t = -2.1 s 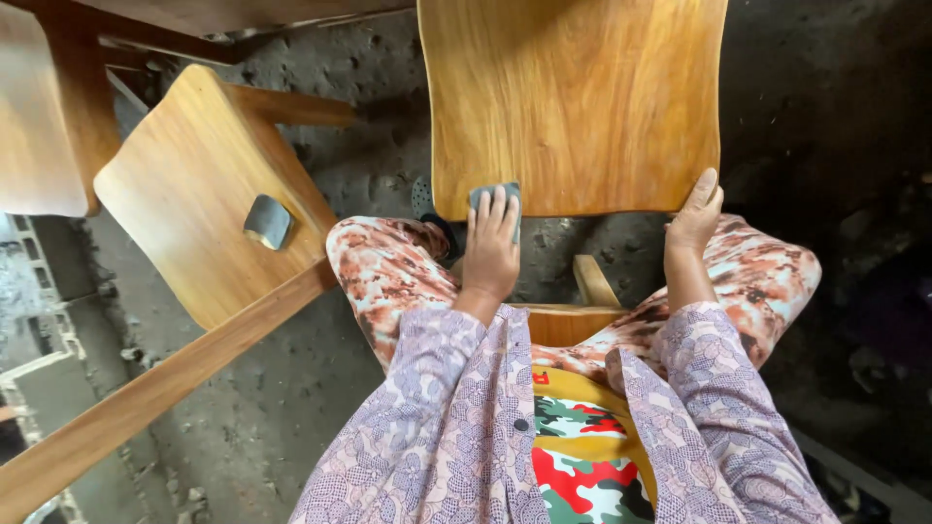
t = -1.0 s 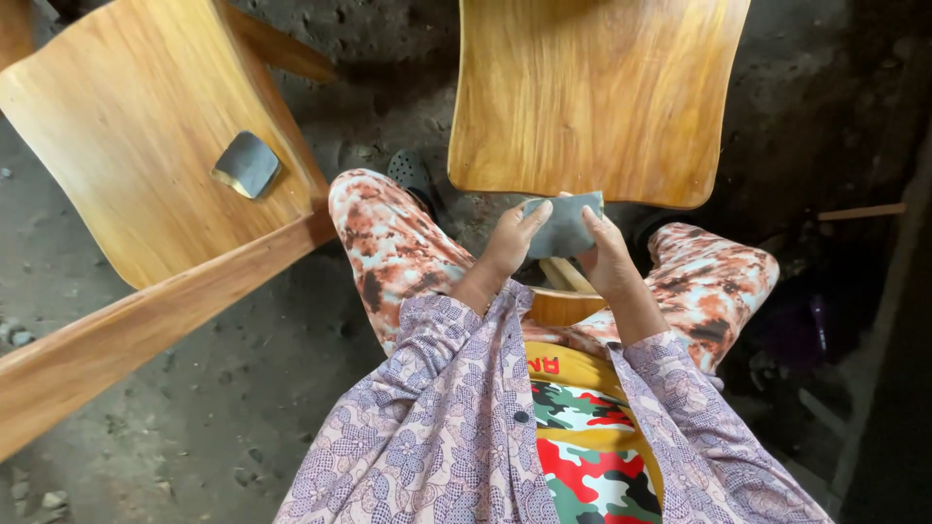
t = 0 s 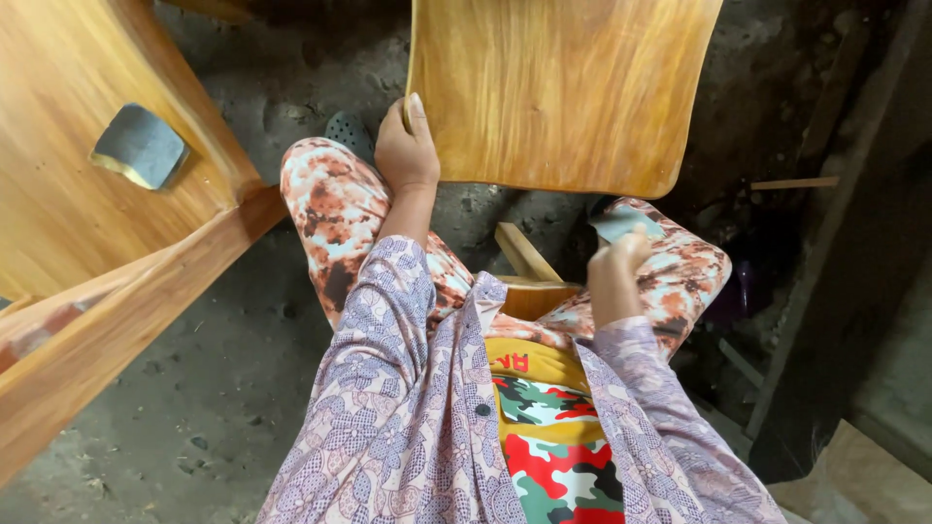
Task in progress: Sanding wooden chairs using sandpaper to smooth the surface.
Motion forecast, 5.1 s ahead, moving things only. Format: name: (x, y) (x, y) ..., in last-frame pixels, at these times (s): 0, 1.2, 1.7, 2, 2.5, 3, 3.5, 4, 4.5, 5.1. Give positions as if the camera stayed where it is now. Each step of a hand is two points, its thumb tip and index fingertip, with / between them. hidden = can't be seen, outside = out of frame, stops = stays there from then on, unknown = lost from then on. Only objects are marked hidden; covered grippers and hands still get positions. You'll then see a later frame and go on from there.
gray sandpaper piece: (625, 224) (630, 209) (565, 193) (620, 187) (601, 153) (579, 168) (559, 133) (553, 182) (552, 187) (555, 193)
left hand: (413, 101)/(413, 102) (412, 108)/(418, 110) (416, 105)/(420, 107) (416, 105)/(420, 109) (425, 107)/(418, 69) (449, 92)/(425, 51) (459, 93)/(443, 51) (457, 101)/(462, 61) stops
right hand: (642, 223)/(635, 225) (644, 199)/(639, 179) (575, 200)/(565, 194) (610, 211)/(611, 178) (576, 168)/(582, 144) (577, 189)/(568, 177) (537, 150)/(559, 102) (534, 196)/(533, 173) (534, 201)/(532, 178) (536, 207)/(534, 185)

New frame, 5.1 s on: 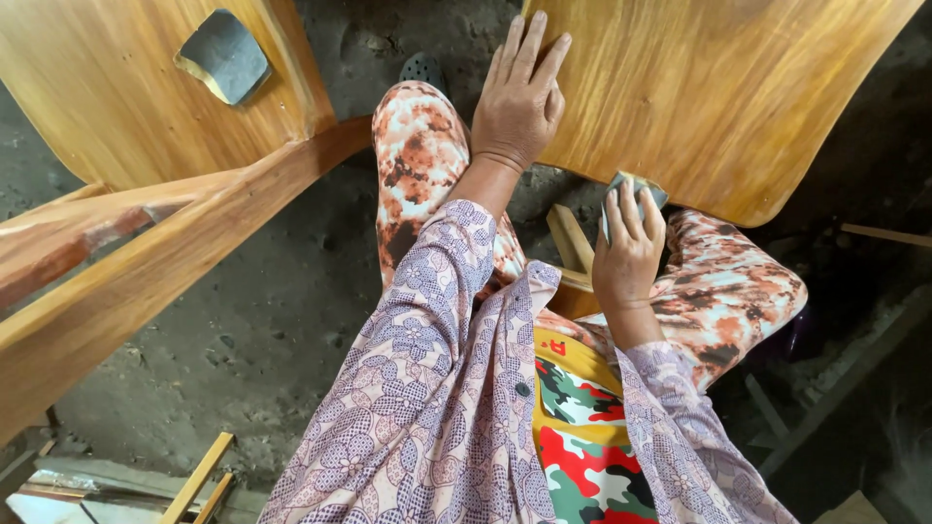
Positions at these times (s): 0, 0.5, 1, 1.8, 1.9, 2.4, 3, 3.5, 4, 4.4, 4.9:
gray sandpaper piece: (633, 201) (653, 166) (692, 128) (673, 193) (682, 179) (687, 190) (741, 105) (746, 86) (676, 157) (667, 141) (713, 69)
right hand: (608, 211)/(612, 187) (629, 181)/(634, 152) (660, 147)/(669, 119) (647, 207)/(653, 180) (658, 193)/(663, 169) (661, 202)/(667, 177) (717, 114)/(741, 79) (686, 85)/(762, 46) (632, 169)/(670, 125) (665, 121)/(707, 84) (679, 52)/(743, 7)

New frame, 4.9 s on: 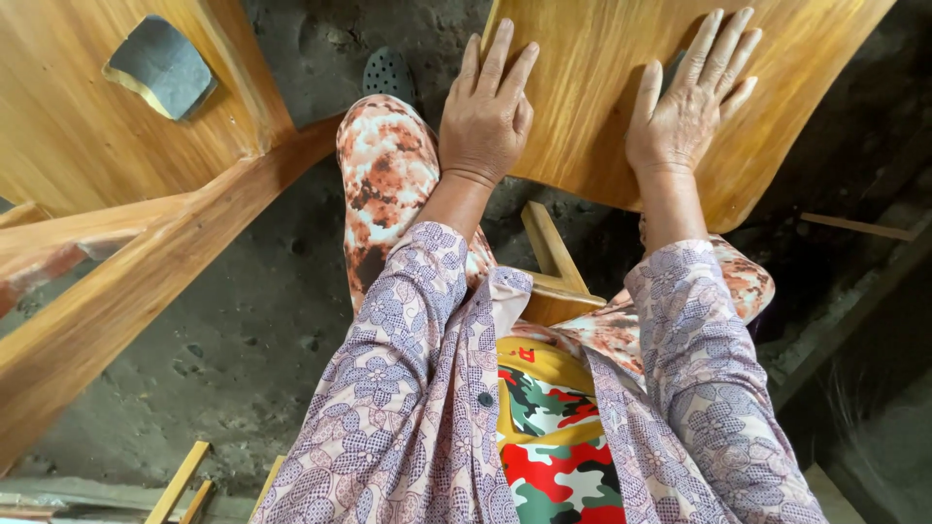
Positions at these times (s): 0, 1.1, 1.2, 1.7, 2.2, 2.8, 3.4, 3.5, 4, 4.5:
gray sandpaper piece: (687, 79) (694, 48) (703, 42) (672, 87) (609, 173) (616, 120) (622, 113) (607, 160) (661, 112) (657, 128)
left hand: (513, 95)/(534, 46) (512, 88)/(532, 43) (513, 87)/(532, 44) (511, 90)/(533, 44) (510, 90)/(534, 42) (511, 90)/(534, 42) (514, 87)/(535, 40) (515, 86)/(535, 40) (510, 89)/(534, 38) (520, 38)/outside
right hand: (653, 61)/(717, 16) (632, 61)/(698, 9) (639, 51)/(706, 2) (614, 105)/(666, 54) (559, 194)/(596, 147) (561, 138)/(613, 87) (565, 135)/(613, 84) (555, 178)/(597, 128) (597, 152)/(654, 90) (595, 188)/(634, 144)

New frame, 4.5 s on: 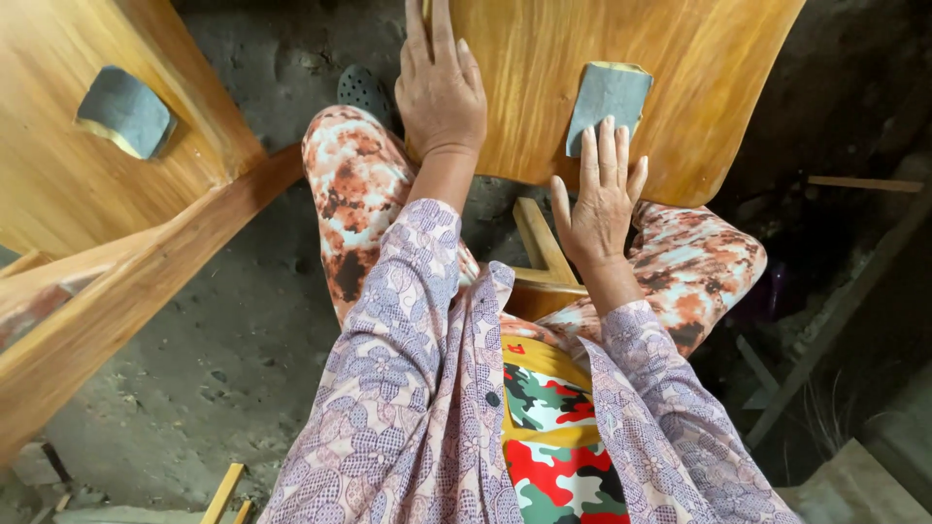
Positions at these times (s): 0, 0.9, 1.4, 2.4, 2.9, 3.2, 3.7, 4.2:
gray sandpaper piece: (607, 111) (607, 105) (613, 66) (635, 75) (631, 113) (643, 80) (629, 139) (631, 151)
right hand: (556, 177)/(587, 129) (564, 147)/(592, 92) (568, 109)/(588, 57) (587, 111)/(621, 58) (592, 147)/(616, 107) (607, 104)/(628, 57) (575, 158)/(624, 113) (587, 167)/(618, 127)

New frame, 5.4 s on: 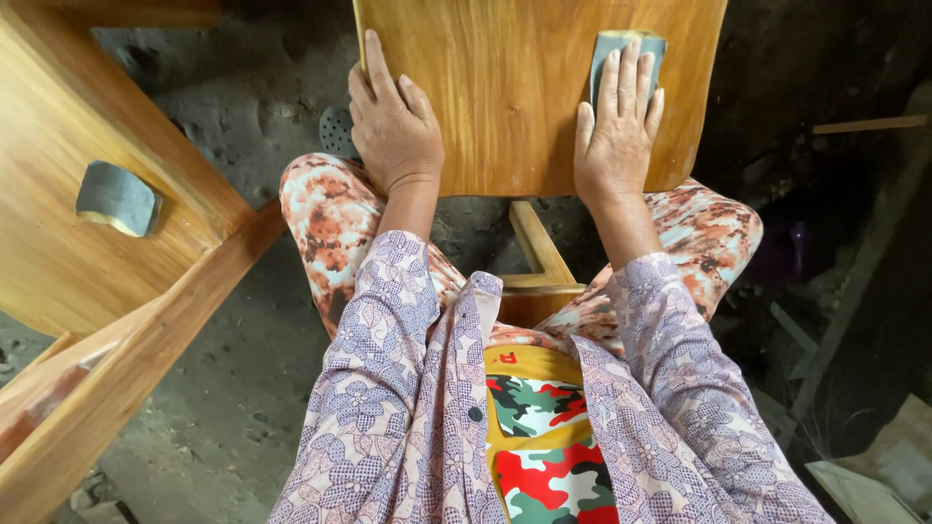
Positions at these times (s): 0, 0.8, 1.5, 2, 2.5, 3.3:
gray sandpaper piece: (626, 76) (660, 124) (589, 190) (527, 197) (496, 171) (477, 111)
left hand: (399, 79)/(368, 38) (400, 81)/(370, 39) (591, 294)/(555, 209) (512, 210)/(495, 163) (511, 221)/(541, 164) (505, 152)/(497, 90)
right hand: (586, 106)/(612, 59) (623, 145)/(648, 101) (615, 195)/(600, 193) (533, 217)/(533, 220) (513, 195)/(513, 192) (655, 104)/(694, 67)

